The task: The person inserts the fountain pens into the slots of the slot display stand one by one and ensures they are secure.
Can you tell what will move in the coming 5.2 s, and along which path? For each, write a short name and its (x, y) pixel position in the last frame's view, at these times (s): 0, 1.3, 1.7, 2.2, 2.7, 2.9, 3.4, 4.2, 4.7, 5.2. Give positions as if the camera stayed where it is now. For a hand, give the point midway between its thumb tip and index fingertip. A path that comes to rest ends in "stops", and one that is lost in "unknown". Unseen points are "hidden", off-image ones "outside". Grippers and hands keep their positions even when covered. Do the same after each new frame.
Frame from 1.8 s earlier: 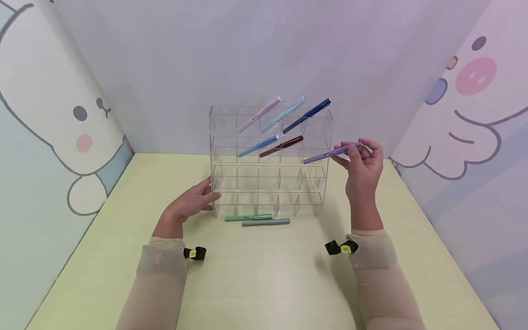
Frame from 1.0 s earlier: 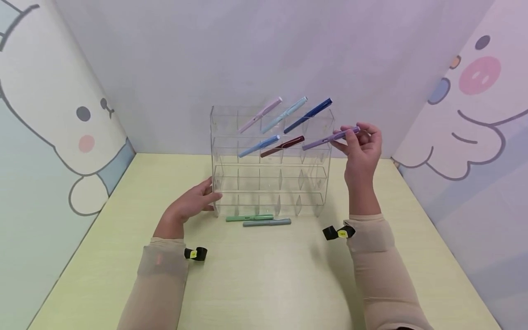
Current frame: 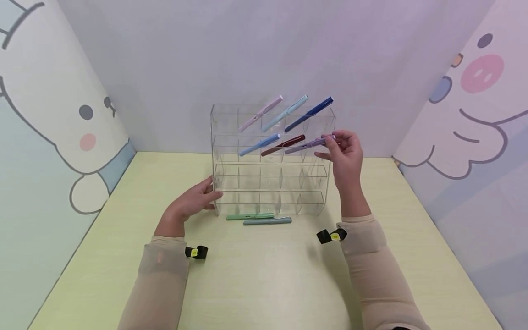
right hand: (333, 135) (324, 136) (326, 136) (341, 143) (335, 160) (323, 169) (291, 205) (281, 226) (287, 228) (287, 228)

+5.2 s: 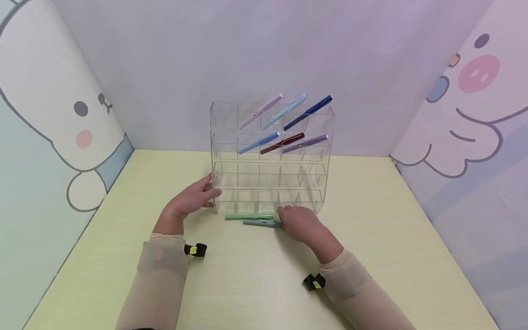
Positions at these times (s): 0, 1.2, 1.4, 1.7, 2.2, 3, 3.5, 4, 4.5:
gray-teal fountain pen: (266, 224) (266, 215) (271, 207) (279, 199) (291, 182) (289, 163) (281, 162) (272, 167) (264, 170)
right hand: (285, 225) (275, 204) (281, 193) (291, 183) (310, 169) (310, 153) (299, 152) (288, 157) (279, 162)

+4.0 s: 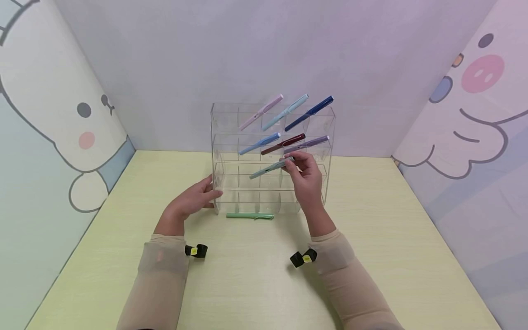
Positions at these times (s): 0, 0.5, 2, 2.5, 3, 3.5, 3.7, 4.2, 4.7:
gray-teal fountain pen: (272, 168) (265, 171) (260, 172) stops
right hand: (289, 158) (280, 163) (271, 167) (291, 157) (299, 166) (265, 212) (260, 220) (265, 228) (272, 231)

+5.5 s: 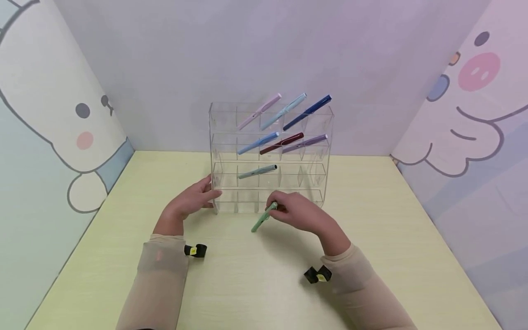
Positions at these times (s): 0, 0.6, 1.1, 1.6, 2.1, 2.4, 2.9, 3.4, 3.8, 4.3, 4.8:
light green fountain pen: (265, 217) (280, 196) (303, 169) (304, 165) (292, 169) (287, 169) (281, 171) stops
right hand: (268, 214) (284, 184) (322, 157) (324, 157) (310, 161) (302, 163) (295, 166) stops

